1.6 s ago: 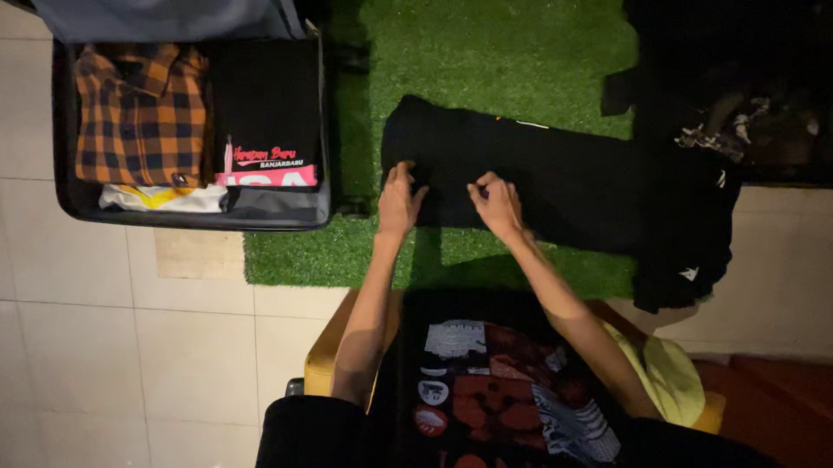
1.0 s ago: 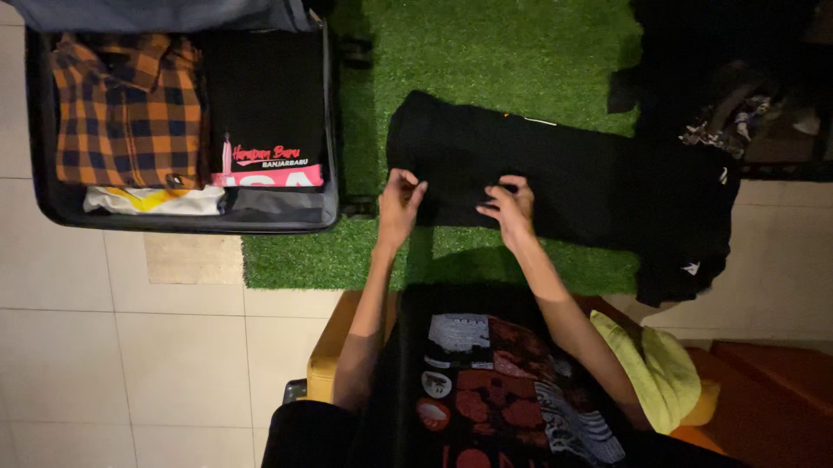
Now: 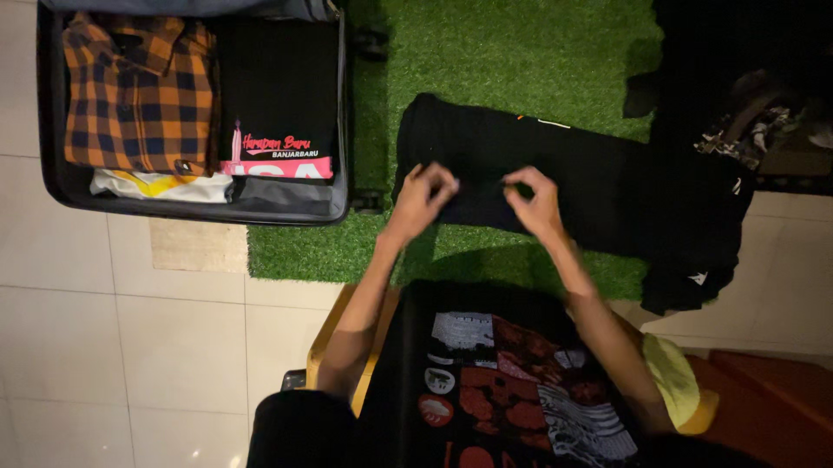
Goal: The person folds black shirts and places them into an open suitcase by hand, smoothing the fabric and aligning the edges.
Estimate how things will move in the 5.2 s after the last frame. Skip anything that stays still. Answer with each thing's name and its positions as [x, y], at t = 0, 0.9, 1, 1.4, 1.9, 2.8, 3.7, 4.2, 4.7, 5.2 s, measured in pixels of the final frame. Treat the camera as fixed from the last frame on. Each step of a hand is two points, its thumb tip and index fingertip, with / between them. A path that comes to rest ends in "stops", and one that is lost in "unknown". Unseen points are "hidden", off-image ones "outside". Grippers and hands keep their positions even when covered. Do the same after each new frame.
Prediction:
black Harley-Davidson T-shirt: [557, 179] [553, 179] [554, 178] [551, 177] [539, 178] [546, 179] [573, 176] [599, 176] [577, 177] [591, 178]
left hand: [453, 186]/[448, 183] [412, 101]/[419, 76] [413, 97]/[420, 79] [392, 91]/[396, 65] [407, 130]/[391, 107] [398, 106]/[392, 83] [462, 135]/[436, 102] [558, 194]/[559, 169] [601, 208]/[611, 171] [623, 214]/[631, 174]
right hand: [506, 188]/[510, 179] [457, 186]/[447, 154] [453, 184]/[441, 159] [446, 189]/[437, 171] [462, 176]/[458, 162] [448, 189]/[438, 173] [515, 195]/[511, 178] [657, 225]/[663, 207] [720, 174]/[723, 151] [738, 173]/[750, 153]

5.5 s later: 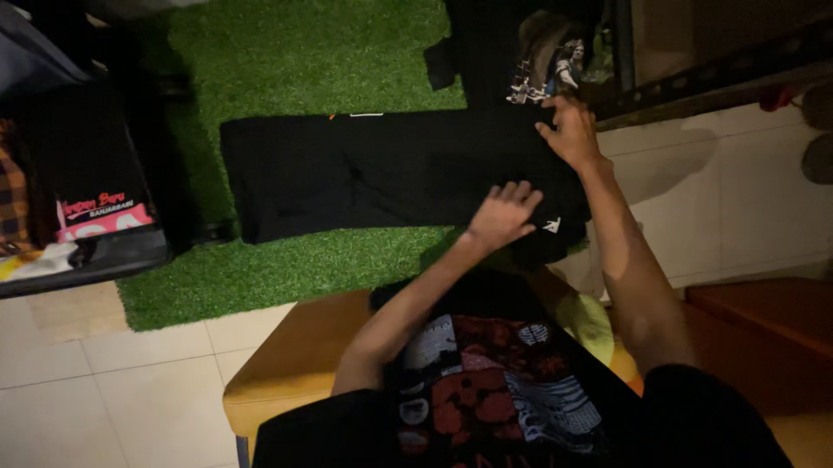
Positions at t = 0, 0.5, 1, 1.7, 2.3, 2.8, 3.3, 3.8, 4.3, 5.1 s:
black Harley-Davidson T-shirt: [401, 170] [410, 171] [339, 169] [314, 178] [323, 174] [325, 174] [325, 174] [319, 175] [336, 175] [363, 177]
left hand: [527, 228]/[532, 195] [539, 211]/[542, 197] [400, 219]/[393, 206] [370, 206]/[352, 199] [380, 199]/[370, 198] [382, 111]/[368, 112] [361, 134]/[349, 133] [369, 204]/[360, 203] [443, 238]/[429, 210] [463, 232]/[458, 217]
right hand: [541, 125]/[548, 105] [552, 119]/[560, 109] [405, 109]/[410, 98] [403, 132]/[401, 122] [405, 113]/[405, 103] [404, 175]/[405, 132] [407, 174]/[410, 131] [409, 179]/[412, 126] [443, 126]/[453, 114] [480, 127]/[452, 118]

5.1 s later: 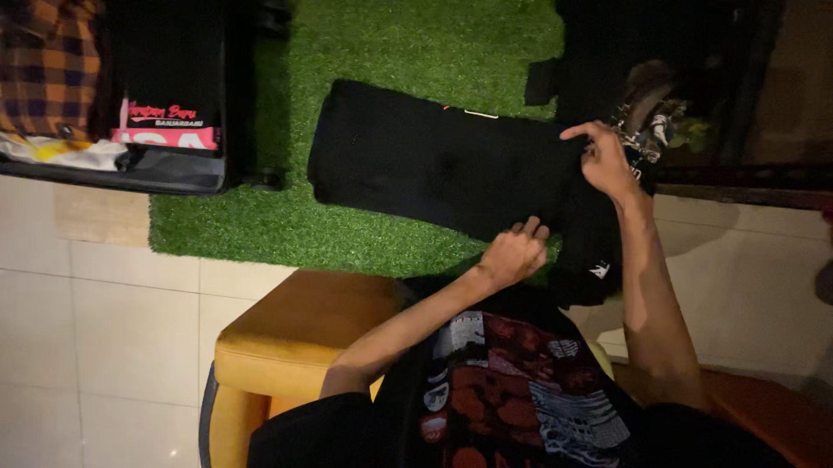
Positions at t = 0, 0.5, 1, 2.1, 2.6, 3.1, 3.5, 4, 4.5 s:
black Harley-Davidson T-shirt: [456, 168] [402, 137] [392, 131] [415, 138] [412, 137] [416, 135] [414, 128] [422, 140] [424, 141]
left hand: [540, 251]/[540, 235] [422, 194]/[402, 176] [363, 177]/[361, 174] [405, 126]/[386, 83] [397, 135]/[374, 94] [390, 151]/[372, 112] [385, 146]/[384, 128] [416, 97]/[420, 75] [419, 85]/[419, 79]
right hand: [589, 156]/[566, 139] [470, 98]/[472, 83] [395, 67]/[394, 56] [426, 146]/[444, 113] [447, 148]/[469, 119] [446, 167]/[458, 136] [468, 156]/[468, 144] [445, 101]/[452, 74] [444, 97]/[448, 89]

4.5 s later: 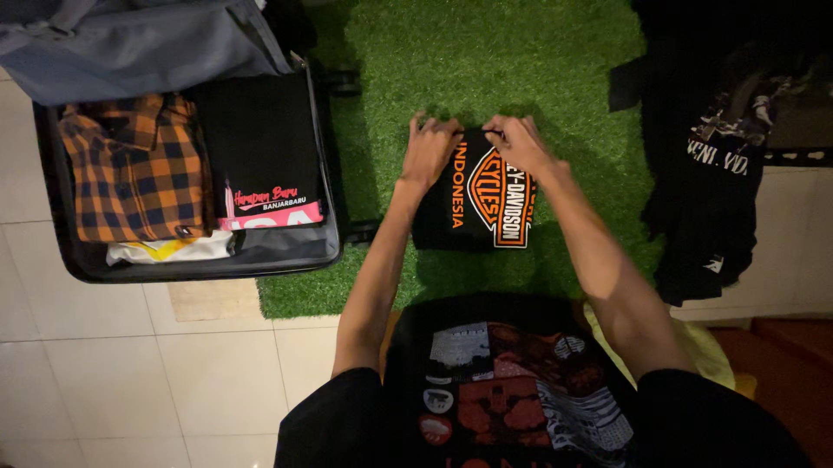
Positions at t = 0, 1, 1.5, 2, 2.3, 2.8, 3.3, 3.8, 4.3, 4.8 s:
black Harley-Davidson T-shirt: [471, 189] [467, 180] [463, 175] [461, 171] [461, 173] [461, 170] [457, 168] [425, 171] [424, 174] [433, 177]
left hand: [459, 137]/[458, 131] [449, 211]/[446, 200] [470, 241]/[468, 226] [470, 226]/[471, 219] [470, 238]/[474, 225] [517, 233]/[492, 203] [503, 223]/[493, 211] [419, 223]/[421, 223] [406, 221]/[408, 221] [416, 221]/[399, 203]
right hand: [484, 142]/[485, 132] [497, 211]/[499, 197] [486, 233]/[485, 226] [481, 235]/[485, 219] [489, 240]/[485, 226] [523, 153]/[526, 153] [508, 136]/[517, 132] [425, 129]/[436, 118] [415, 166]/[411, 145] [421, 181]/[407, 148]

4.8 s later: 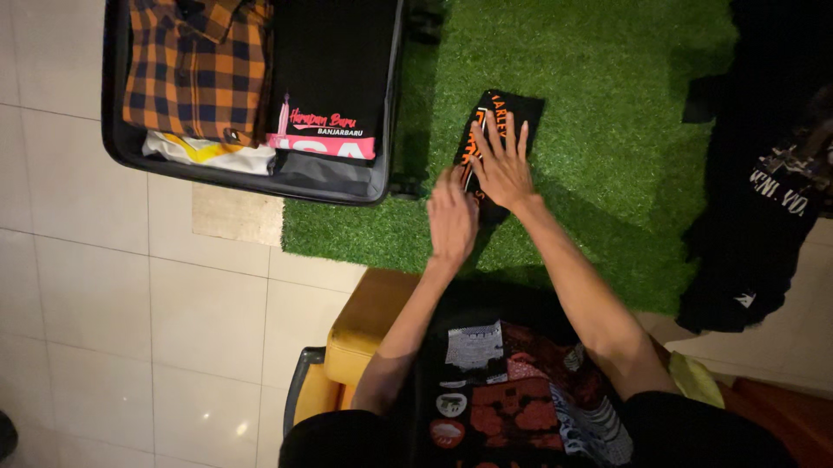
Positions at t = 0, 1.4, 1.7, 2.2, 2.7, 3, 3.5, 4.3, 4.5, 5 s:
black Harley-Davidson T-shirt: [496, 156] [501, 163] [512, 159] [519, 174] [521, 174] [521, 174] [527, 181] [516, 177] [525, 198] [508, 224]
left hand: [471, 197]/[457, 174] [479, 185]/[462, 158] [483, 201]/[492, 178] [470, 198]/[453, 188] [465, 168]/[455, 154] [516, 128]/[522, 107] [503, 150]/[498, 126] [478, 196]/[471, 193] [477, 203]/[467, 195] [444, 234]/[438, 211]
right hand: [481, 158]/[477, 121] [518, 138]/[514, 108] [559, 166]/[562, 155] [586, 169]/[593, 160] [561, 192]/[567, 184] [504, 249]/[507, 229] [460, 258]/[453, 254] [560, 157]/[565, 152] [578, 196]/[586, 185] [563, 224]/[557, 203]

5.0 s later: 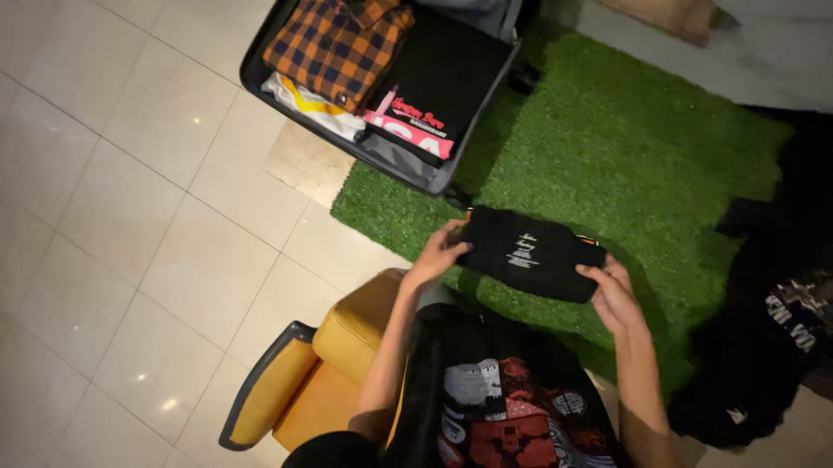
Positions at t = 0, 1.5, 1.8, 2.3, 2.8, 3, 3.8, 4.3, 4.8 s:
black Harley-Davidson T-shirt: [530, 254] [353, 120] [352, 117] [354, 117] [347, 112] [350, 112] [336, 116] stops
left hand: [468, 247]/[468, 226] [325, 99]/[321, 80] [326, 107]/[319, 78] [326, 120]/[319, 77] [313, 96]/[319, 92] [315, 98]/[323, 97] [344, 108]/[345, 84] [354, 110]/[353, 82] [366, 113]/[329, 74]
right hand: [580, 269]/[579, 249] [398, 137]/[405, 119] [384, 138]/[402, 115] [383, 139]/[411, 107] [407, 128]/[418, 127] [409, 126]/[422, 123] [383, 117]/[392, 88] [391, 127]/[406, 99] [367, 127]/[380, 86]

